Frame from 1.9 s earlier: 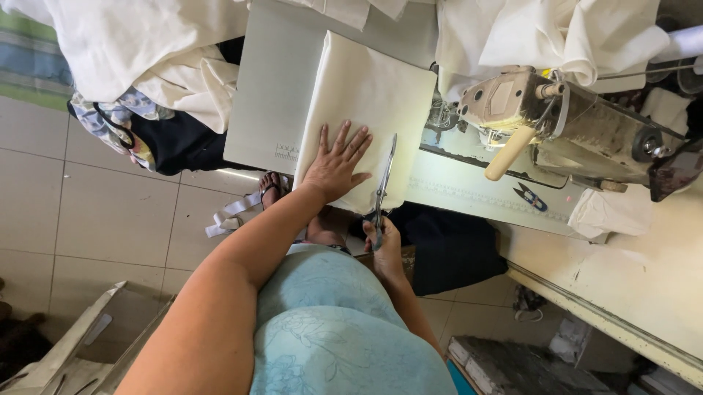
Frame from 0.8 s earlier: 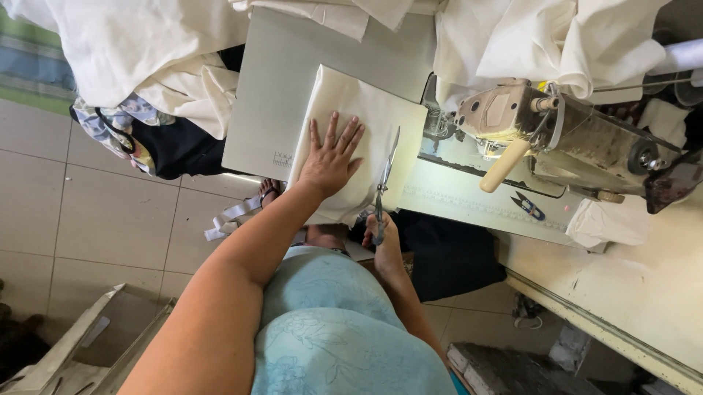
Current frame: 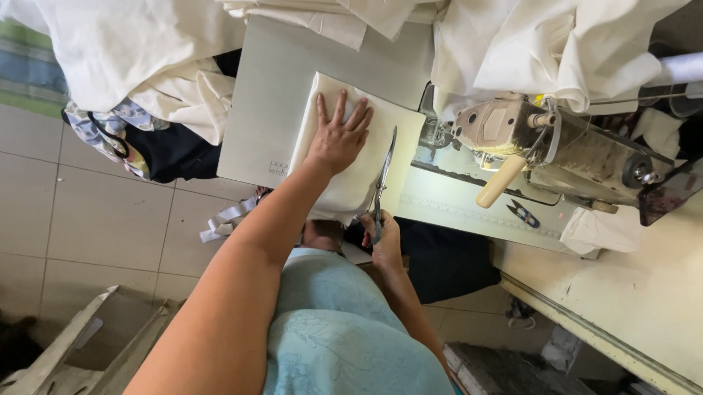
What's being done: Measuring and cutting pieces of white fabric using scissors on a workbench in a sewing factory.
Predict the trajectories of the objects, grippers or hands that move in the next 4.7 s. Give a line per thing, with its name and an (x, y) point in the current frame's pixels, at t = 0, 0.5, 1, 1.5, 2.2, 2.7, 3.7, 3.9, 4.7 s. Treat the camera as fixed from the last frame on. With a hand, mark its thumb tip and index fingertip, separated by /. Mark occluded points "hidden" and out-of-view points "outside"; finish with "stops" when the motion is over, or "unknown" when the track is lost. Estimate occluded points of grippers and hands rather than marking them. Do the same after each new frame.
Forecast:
large metal scissors: (380, 189) (382, 173) (385, 166) (418, 276) (384, 264) (366, 244) (400, 232) (397, 227) (412, 212)
folded rectangular white fabric: (356, 147) (355, 146) (357, 148) (341, 141) (352, 148) (359, 146) (355, 150) (354, 154) (349, 168)
left hand: (367, 135)/(373, 111) (373, 140)/(379, 105) (373, 141)/(379, 105) (322, 124)/(311, 96) (353, 202)/(366, 181) (374, 183)/(379, 160) (363, 188)/(377, 162) (360, 192)/(375, 164) (353, 205)/(372, 180)
right hand: (363, 212)/(367, 224) (367, 193)/(371, 206) (369, 186)/(373, 201) (393, 289)/(396, 300) (383, 302)/(367, 284) (361, 288)/(364, 274) (410, 265)/(378, 262) (401, 260)/(378, 260) (414, 240)/(388, 238)

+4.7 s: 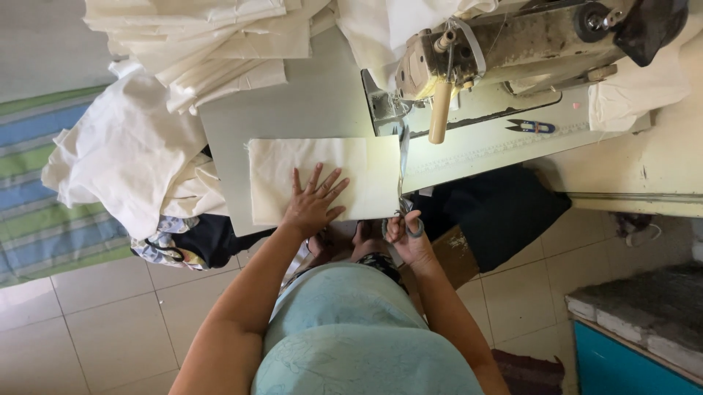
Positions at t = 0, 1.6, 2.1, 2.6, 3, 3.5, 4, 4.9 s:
large metal scissors: (401, 187) hidden hidden hidden hidden hidden hidden (509, 122)
large irregular white fabric: (126, 154) (126, 154) (124, 150) (90, 146) (52, 141) (268, 135) (287, 137) (295, 145)
left hand: (344, 208)/(348, 179) (127, 160)/(117, 151) (171, 190)/(157, 178) (67, 169)/(73, 176) outside (252, 181)/(224, 162) (235, 220)/(233, 225) (250, 213)/(251, 204)
right hand: (416, 210)/(394, 220) (417, 158)/(420, 145) (327, 172)/(321, 158) (331, 174)/(324, 159) (316, 182)/(310, 162) (303, 189)/(293, 170) (315, 194)/(306, 175) (252, 227)/(265, 218)

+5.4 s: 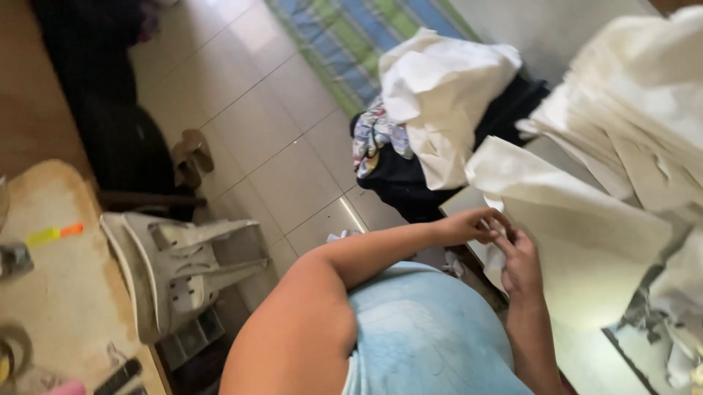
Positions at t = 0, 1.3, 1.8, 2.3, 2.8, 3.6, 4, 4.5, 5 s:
large irregular white fabric: (571, 230) (534, 223) (544, 161) (593, 217) (675, 233) (513, 247) (529, 264) (551, 272) (544, 283)
left hand: (498, 232)/(511, 219) (520, 222)/(529, 217) (580, 247)/(619, 202) (441, 115)/(459, 105) (452, 61)/(473, 70) (404, 193)/(405, 182) (521, 181)/(513, 169) (507, 198)/(512, 183) (488, 205)/(490, 189)
right hand: (484, 229)/(497, 228) (559, 232)/(577, 226) unknown

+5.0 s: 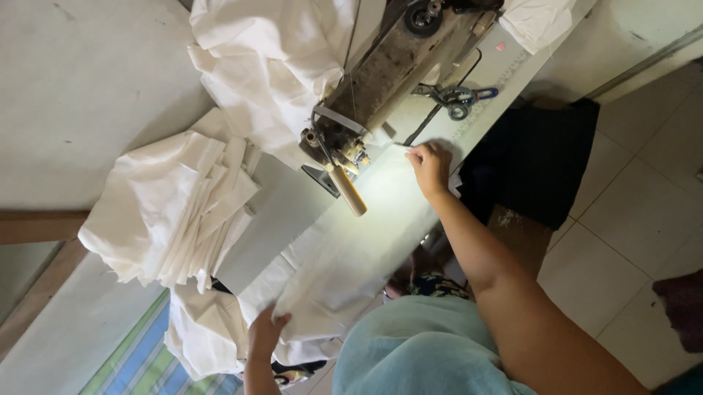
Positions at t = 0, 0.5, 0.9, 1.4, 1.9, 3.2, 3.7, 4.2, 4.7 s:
large irregular white fabric: (346, 247) (340, 243) (341, 240) (355, 225) (342, 245) (342, 231) (354, 228) (351, 222) (347, 239)
left hand: (289, 312)/(278, 302) (272, 296)/(266, 300) (272, 287)/(257, 292) (294, 292)/(276, 287) (235, 349)/(234, 352) (265, 369)/(259, 372) (394, 201)/(391, 182) (313, 247)/(295, 232) (306, 274)/(291, 258)
right hand: (406, 152)/(413, 153) (402, 137)/(412, 142) (401, 139)/(416, 135) (387, 160)/(394, 138) (388, 153)/(399, 135) (396, 132)/(405, 106) (401, 145)/(407, 123) (390, 163)/(396, 134) (437, 166)/(438, 146)

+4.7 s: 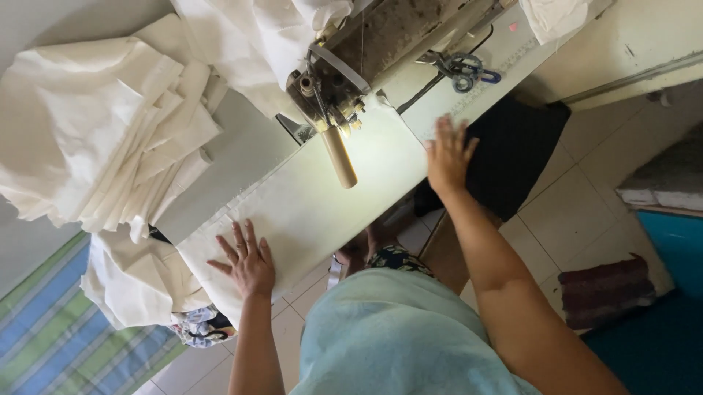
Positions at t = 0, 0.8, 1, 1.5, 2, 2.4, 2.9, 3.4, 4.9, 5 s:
large irregular white fabric: (313, 208) (341, 185) (340, 183) (332, 179) (339, 182) (291, 216) (237, 254) (243, 247) (260, 228) (254, 235)
left hand: (263, 241)/(248, 221) (263, 249)/(247, 230) (261, 250)/(243, 230) (232, 219)/(216, 205) (254, 276)/(239, 272) (192, 330)/(186, 331) (74, 394)/outside (287, 251)/(273, 231) (255, 301)/(252, 280) (257, 300)/(254, 279)
right hand: (421, 147)/(427, 126) (402, 130)/(399, 107) (334, 192)/(323, 173) (334, 188)/(326, 165) (333, 195)/(322, 173) (279, 237)/(262, 214) (287, 229)/(272, 207) (254, 219)/(244, 222) (325, 202)/(322, 187) (334, 188)/(329, 174)

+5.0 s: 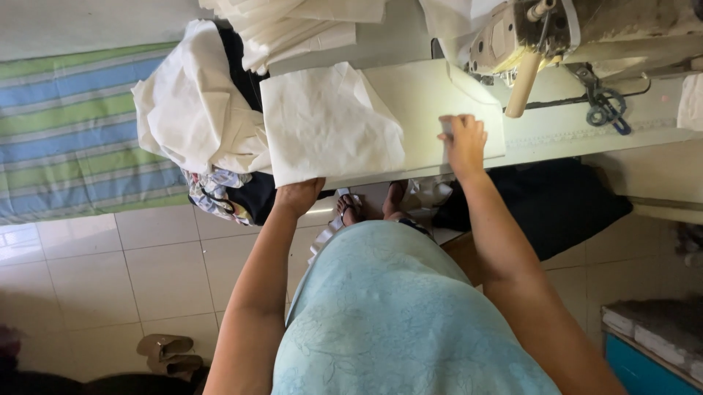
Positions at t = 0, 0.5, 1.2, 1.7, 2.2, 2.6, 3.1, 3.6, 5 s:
large irregular white fabric: (370, 122) (369, 123) (369, 123) (373, 120) (366, 115) (374, 117) (374, 110) (370, 110) (375, 104)
left hand: (335, 178)/(340, 161) (336, 176)/(338, 161) (337, 179)/(337, 164) (339, 175)/(334, 163) (322, 159)/(313, 151) (326, 163)/(318, 154) (337, 167)/(331, 158) (330, 171)/(318, 165) (323, 173)/(318, 162)
right hand: (439, 134)/(445, 119) (395, 136)/(407, 136) (404, 143)/(417, 128) (415, 148)/(431, 133) (419, 142)/(418, 137) stops

